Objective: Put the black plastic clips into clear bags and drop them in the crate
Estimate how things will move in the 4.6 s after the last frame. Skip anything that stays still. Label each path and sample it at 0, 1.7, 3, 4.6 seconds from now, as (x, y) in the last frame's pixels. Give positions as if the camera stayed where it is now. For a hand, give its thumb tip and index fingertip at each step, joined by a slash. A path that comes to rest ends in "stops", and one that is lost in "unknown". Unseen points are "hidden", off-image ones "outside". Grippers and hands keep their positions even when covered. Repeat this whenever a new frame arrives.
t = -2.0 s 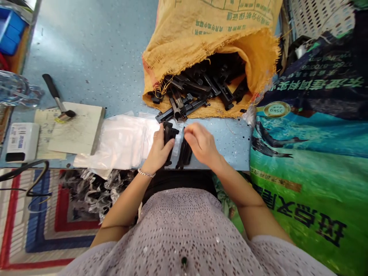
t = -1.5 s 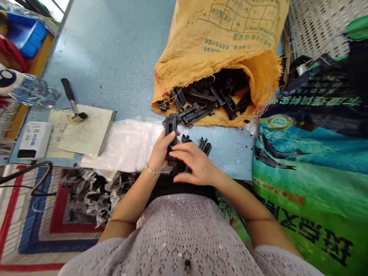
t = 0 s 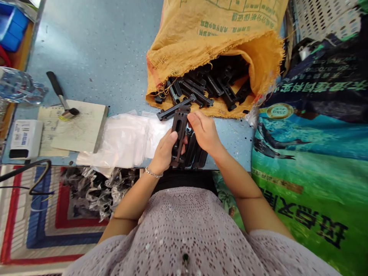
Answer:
black plastic clip: (179, 135) (169, 149) hidden (165, 148)
black plastic clip: (174, 109) (147, 137) (126, 117) hidden
left hand: (175, 132)/(186, 140) (147, 127)/(152, 121) (106, 140)/(104, 141) (89, 186)/(87, 192)
right hand: (193, 116)/(189, 127) (179, 151)/(182, 150) (124, 127)/(131, 127) (177, 143)/(169, 137)

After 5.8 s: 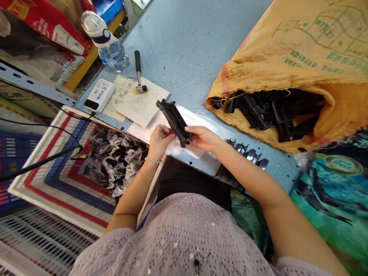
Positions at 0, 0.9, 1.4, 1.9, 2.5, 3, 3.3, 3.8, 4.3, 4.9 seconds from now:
black plastic clip: hidden hidden hidden (225, 159) (182, 127) (187, 122) (185, 136) (186, 132) (111, 167) hidden
black plastic clip: (174, 122) (183, 128) (130, 172) hidden hidden hidden hidden hidden hidden hidden
black plastic clip: hidden hidden hidden hidden hidden hidden (251, 168) (251, 168) (251, 168) (202, 127)
clear plastic bag: (178, 140) (182, 123) (135, 167) hidden hidden hidden hidden hidden hidden hidden
clear plastic bag: hidden hidden hidden hidden (181, 142) (177, 139) (177, 137) (186, 129) (114, 169) hidden
left hand: (177, 135)/(166, 133) (174, 151)/(186, 135) (131, 178)/(132, 168) unknown
right hand: (184, 130)/(183, 129) (186, 134)/(187, 131) (214, 146)/(205, 144) (237, 156)/(227, 149) (190, 138)/(187, 138) (189, 135)/(188, 134) (193, 147)/(190, 133) (184, 154)/(181, 141) (254, 156)/(237, 151) (205, 137)/(201, 132)

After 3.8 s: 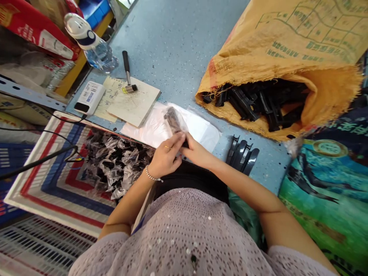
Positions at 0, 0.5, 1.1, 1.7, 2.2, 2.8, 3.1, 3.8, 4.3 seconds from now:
black plastic clip: (175, 126) (106, 168) hidden hidden hidden hidden hidden hidden hidden
black plastic clip: (236, 153) (236, 153) (186, 118) (164, 123) (169, 124) (111, 171) (110, 166) hidden hidden
black plastic clip: (249, 161) (249, 161) (249, 161) (249, 161) (249, 161) (249, 161) (250, 166) (190, 117) (177, 111)
clear plastic bag: (175, 123) (110, 170) hidden hidden hidden hidden hidden hidden hidden
clear plastic bag: hidden hidden (173, 132) (160, 135) (170, 124) (113, 175) (110, 165) hidden hidden
clear plastic bag: hidden hidden hidden hidden hidden hidden hidden (145, 129) (173, 137)
left hand: (176, 150)/(183, 135) (108, 171)/(106, 168) (167, 134)/(166, 135) (144, 129)/(148, 117) (172, 152)/(179, 137) (102, 170)/(103, 169) (127, 166)/(124, 168) (147, 133)/(143, 132) (168, 127)/(160, 124)
right hand: (175, 149)/(172, 136) (245, 146)/(229, 142) (195, 130)/(191, 126) (174, 140)/(173, 130) (173, 150)/(168, 136) (255, 151)/(240, 147) (261, 158)/(247, 149) (192, 134)/(190, 132) (177, 120)/(175, 124)

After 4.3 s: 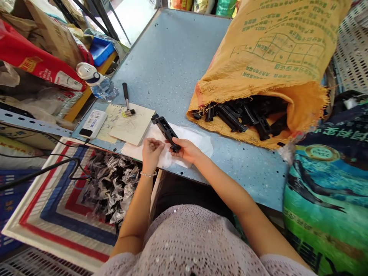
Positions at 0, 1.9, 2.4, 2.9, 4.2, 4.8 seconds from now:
black plastic clip: hidden (231, 131) (235, 161) hidden (251, 181) (251, 181)
black plastic clip: hidden hidden hidden hidden (218, 157) (234, 178)
left hand: (163, 144)/(156, 142) (158, 177)/(158, 177) (227, 154)/(223, 155) unknown
right hand: (171, 138)/(169, 142) (231, 136)/(226, 141) (239, 142)/(232, 152) (243, 140)/(236, 145) (234, 147)/(231, 154) (244, 135)/(235, 146)

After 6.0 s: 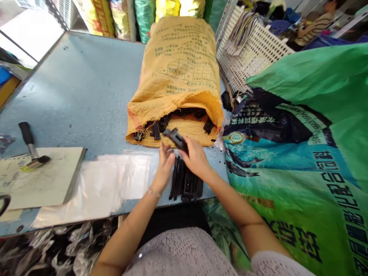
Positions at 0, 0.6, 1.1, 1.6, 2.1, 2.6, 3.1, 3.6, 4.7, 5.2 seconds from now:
black plastic clip: hidden (155, 163) (154, 172) (152, 180) (158, 182) (176, 179) hidden hidden (178, 182) (178, 182)
black plastic clip: hidden hidden hidden hidden hidden (169, 124) (159, 175) (147, 169) hidden hidden
black plastic clip: hidden hidden hidden hidden hidden hidden hidden (156, 133) (156, 167) hidden
left hand: (174, 156)/(169, 147) (157, 146)/(159, 151) (156, 155)/(158, 156) (157, 164)/(160, 167) (163, 163)/(164, 164) (176, 171)/(166, 158) (159, 164)/(159, 160) (147, 155)/(150, 157) (157, 155)/(156, 146) (149, 157)/(142, 144)
right hand: (181, 148)/(182, 137) (163, 165)/(167, 170) (158, 156)/(163, 156) (158, 163)/(164, 161) (163, 159)/(168, 160) (168, 120)/(169, 128) (158, 160)/(164, 157) (153, 170)/(159, 168) (164, 157)/(169, 161) (153, 189)/(159, 186)

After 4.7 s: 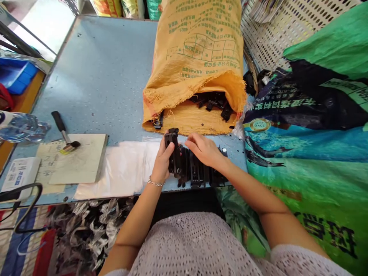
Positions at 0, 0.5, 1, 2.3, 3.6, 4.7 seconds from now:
black plastic clip: hidden (166, 153) (180, 163) (178, 157) (171, 143) (192, 128)
clear plastic bag: hidden hidden hidden (160, 163) (165, 153) (167, 129)
left hand: (175, 141)/(172, 133) (167, 143)/(158, 131) (184, 154)/(181, 146) (160, 160)/(158, 162) (172, 155)/(165, 157) (160, 142)/(164, 141)
right hand: (182, 144)/(186, 147) (172, 174)/(177, 172) (215, 157)/(213, 144) (181, 165)/(179, 168) (180, 153)/(177, 156) (196, 140)/(189, 140)

